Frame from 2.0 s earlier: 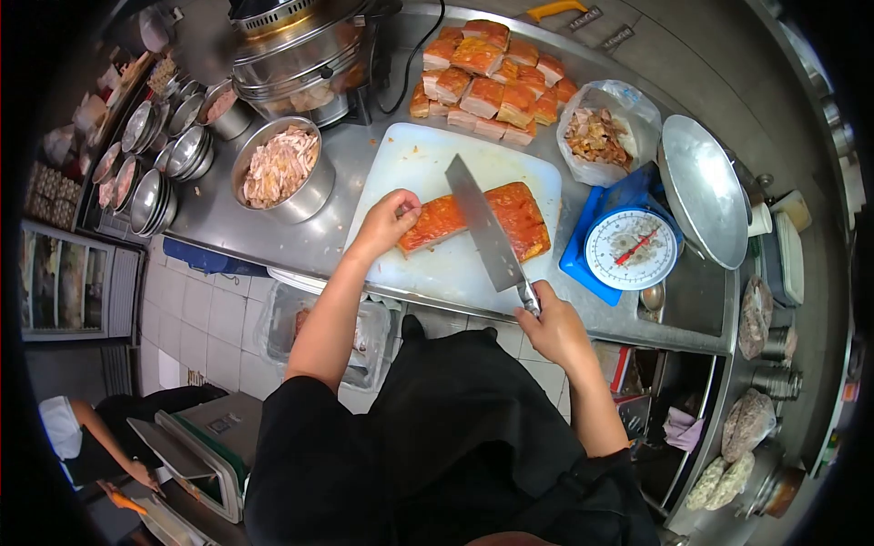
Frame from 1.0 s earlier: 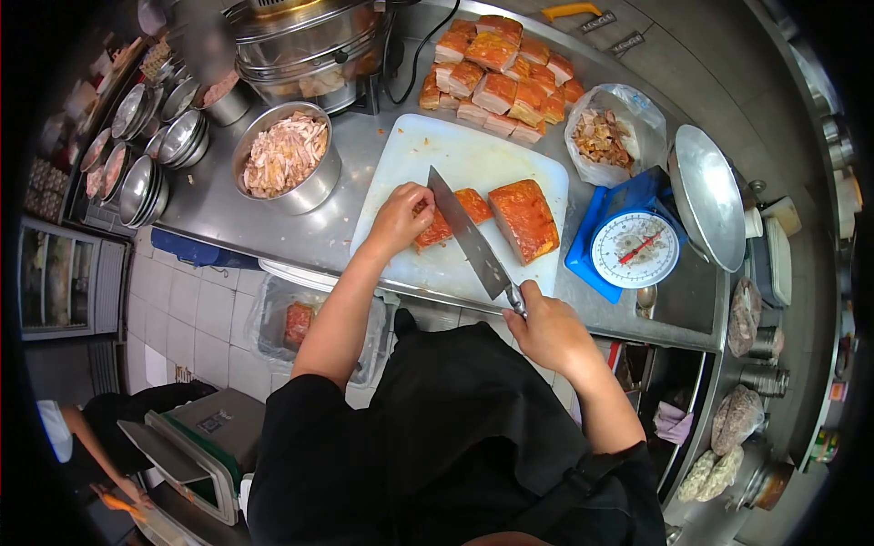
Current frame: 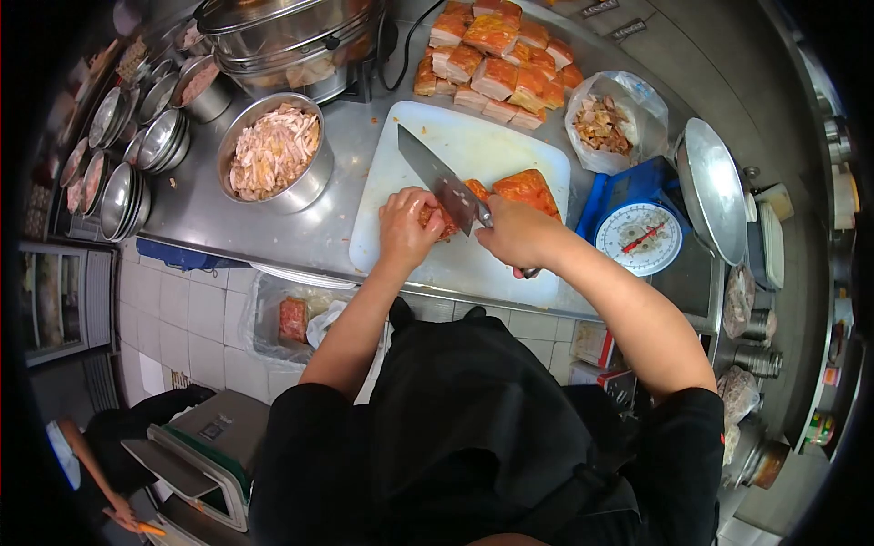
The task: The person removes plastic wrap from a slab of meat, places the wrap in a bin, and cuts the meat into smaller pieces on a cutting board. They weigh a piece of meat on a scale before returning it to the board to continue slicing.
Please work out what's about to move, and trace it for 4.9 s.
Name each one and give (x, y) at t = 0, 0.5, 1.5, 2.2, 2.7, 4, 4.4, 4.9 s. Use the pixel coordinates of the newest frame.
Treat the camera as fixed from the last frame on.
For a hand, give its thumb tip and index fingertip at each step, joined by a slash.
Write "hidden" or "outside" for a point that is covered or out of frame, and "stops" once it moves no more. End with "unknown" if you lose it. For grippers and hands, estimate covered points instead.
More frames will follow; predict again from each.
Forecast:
steel cleaver: (442, 182) (448, 190) (441, 191) (448, 203) (588, 236) (581, 260) stops
small pork belly piece: (437, 218) (438, 219) (435, 217) (441, 225) (395, 201) stops
small pork belly piece: (477, 191) (480, 192) (473, 198) (473, 198) (483, 201) (713, 194) (716, 196) (729, 183)
left hand: (437, 213)/(432, 200) (435, 213)/(431, 202) (438, 210)/(433, 199) (447, 232)/(437, 206) (487, 221)/(478, 182) (726, 210)/(721, 167) (735, 208)/(730, 166) (738, 189)/(732, 155)
right hand: (482, 230)/(496, 221) (489, 242)/(500, 230) (485, 257)/(490, 246) (488, 274)/(492, 259) (584, 304)/(589, 295) (577, 316)/(583, 308) stops

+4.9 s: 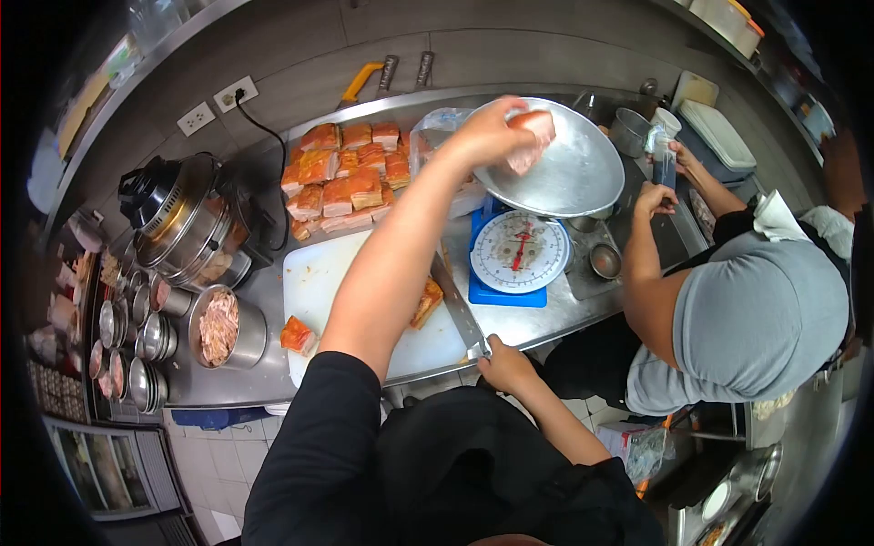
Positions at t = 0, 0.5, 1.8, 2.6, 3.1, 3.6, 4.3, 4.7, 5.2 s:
small pork belly piece: (299, 336) (299, 336) (300, 332) (338, 329) (346, 345) (338, 325) (342, 338) (337, 325) (342, 332)
small pork belly piece: (530, 138) (387, 188) (341, 139) stops
left hand: (536, 136)/(522, 107) (391, 179)/(380, 165) (313, 340)/(291, 315) (326, 318)/(318, 326) (356, 361)/(335, 342) (337, 326)/(327, 315) (350, 346)/(335, 313) (348, 336)/(334, 299) (340, 325)/(335, 314)

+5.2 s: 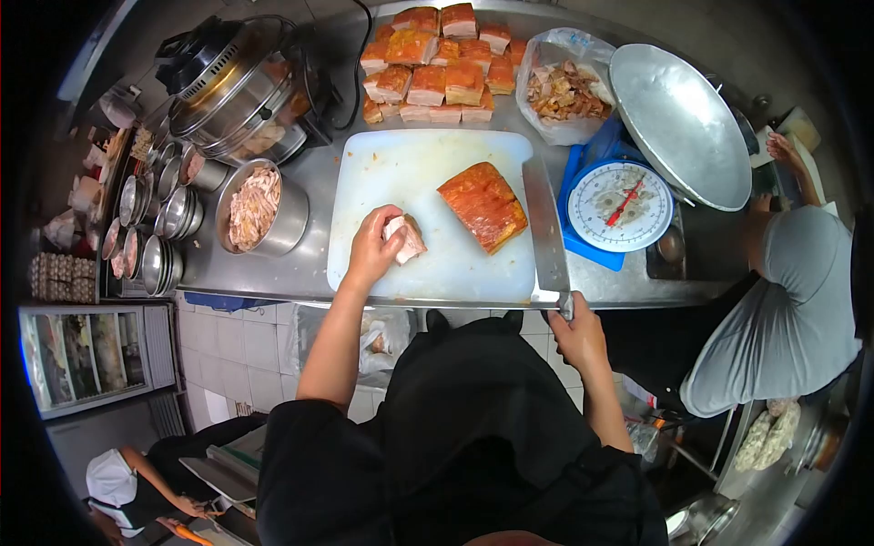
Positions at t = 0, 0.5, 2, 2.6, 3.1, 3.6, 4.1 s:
steel cleaver: (545, 235) (441, 256) (408, 238) (405, 235) (398, 218) (421, 211) (430, 228)
small pork belly piece: (404, 238) (409, 242) (402, 243) (402, 244) (402, 246) (383, 252) (386, 255)
brown pork trimmings: hidden hidden (417, 216) (417, 216) (417, 216) (439, 212) (446, 216)
left hand: (403, 229)/(400, 215) (404, 233)/(404, 220) (399, 237)/(399, 219) (401, 236)/(400, 220) (401, 234)/(397, 222) (366, 250)/(361, 235) (393, 257)/(381, 233)
right hand: (551, 311)/(559, 301) (491, 324)/(502, 310) (454, 306)/(459, 289) (446, 302)/(452, 287) (440, 276)/(442, 260) (469, 287)/(476, 267) (471, 286)/(478, 274)

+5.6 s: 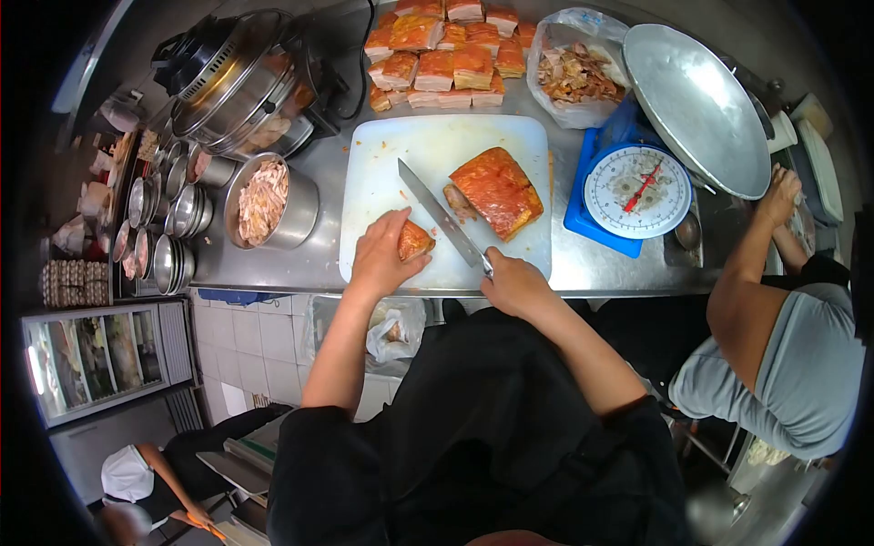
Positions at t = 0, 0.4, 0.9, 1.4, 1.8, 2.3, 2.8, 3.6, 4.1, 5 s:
steel cleaver: (442, 216) (442, 217) (440, 220) (437, 223) (430, 241) (423, 238) (410, 227) (407, 224) (455, 218) (535, 189)
small pork belly piece: (414, 242) (407, 239) (408, 255) (413, 240) (414, 241) (415, 240) (415, 241) (412, 240) (405, 240) (359, 154)
left hand: (420, 250)/(408, 207) (416, 241)/(394, 203) (410, 264)/(393, 237) (399, 226)/(396, 219) (401, 230)/(397, 219) (403, 235)/(399, 219) (403, 236)/(400, 220) (403, 233)/(399, 220) (400, 233)/(384, 210) (440, 195)/(436, 164)

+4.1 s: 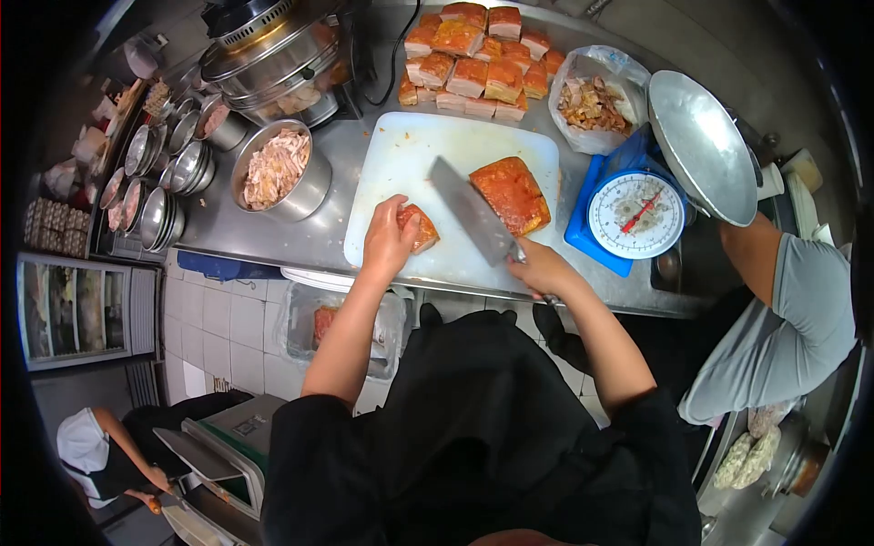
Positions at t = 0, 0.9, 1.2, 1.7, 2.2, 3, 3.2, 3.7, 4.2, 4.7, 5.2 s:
steel cleaver: (472, 213) (552, 197) (566, 211) (563, 212) (454, 142) (456, 168) (465, 176) (493, 222) (501, 228) (450, 229) (431, 253)
small pork belly piece: (418, 228) (385, 139) stops
brown pork trimmings: (473, 201) (473, 201) (471, 217) (458, 224) (454, 224) (449, 229) (450, 227) (453, 223) (432, 228) (412, 234) hidden
left hand: (417, 219)/(405, 194) (458, 191)/(459, 161) (455, 220)/(457, 207) (447, 233)/(447, 223) (424, 218)/(421, 211) (442, 249)/(438, 230) (425, 251)/(415, 239) (462, 248)/(447, 215) (444, 218)/(446, 210) (417, 244)/(390, 207) (409, 197)/(402, 178)
right hand: (513, 261)/(510, 247) (558, 274)/(567, 266) (568, 278)/(574, 274) (564, 277)/(569, 274) (479, 218)/(490, 205) (481, 225)/(489, 213) (501, 256)/(510, 234) (524, 296)/(534, 287) (529, 292)/(541, 281) (483, 285)/(491, 279) (442, 293)/(446, 291)

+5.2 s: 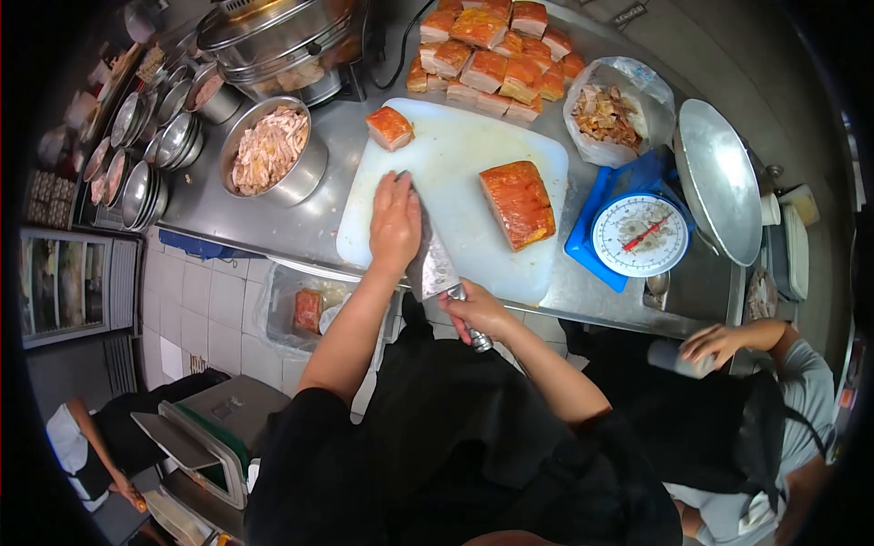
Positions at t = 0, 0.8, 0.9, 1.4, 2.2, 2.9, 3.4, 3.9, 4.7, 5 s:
steel cleaver: (432, 257) (547, 214) (551, 220) (604, 219) (557, 226) (555, 226) (554, 226) (500, 229) stops
large pork belly slab: (518, 205) (518, 205) (518, 205) (538, 204) (478, 230) (472, 230) stops
left hand: (413, 195)/(407, 173) (571, 70)/(581, 77) (609, 55)/(612, 68) (568, 184)/(556, 182) (419, 146)/(455, 165) (420, 148)/(462, 169) (416, 160)/(458, 179) (458, 188)/(460, 184) stops
right hand: (440, 300)/(444, 297) (538, 286)/(539, 281) (539, 290)/(540, 286) (585, 288)/(589, 286) (558, 284)/(559, 279) unknown

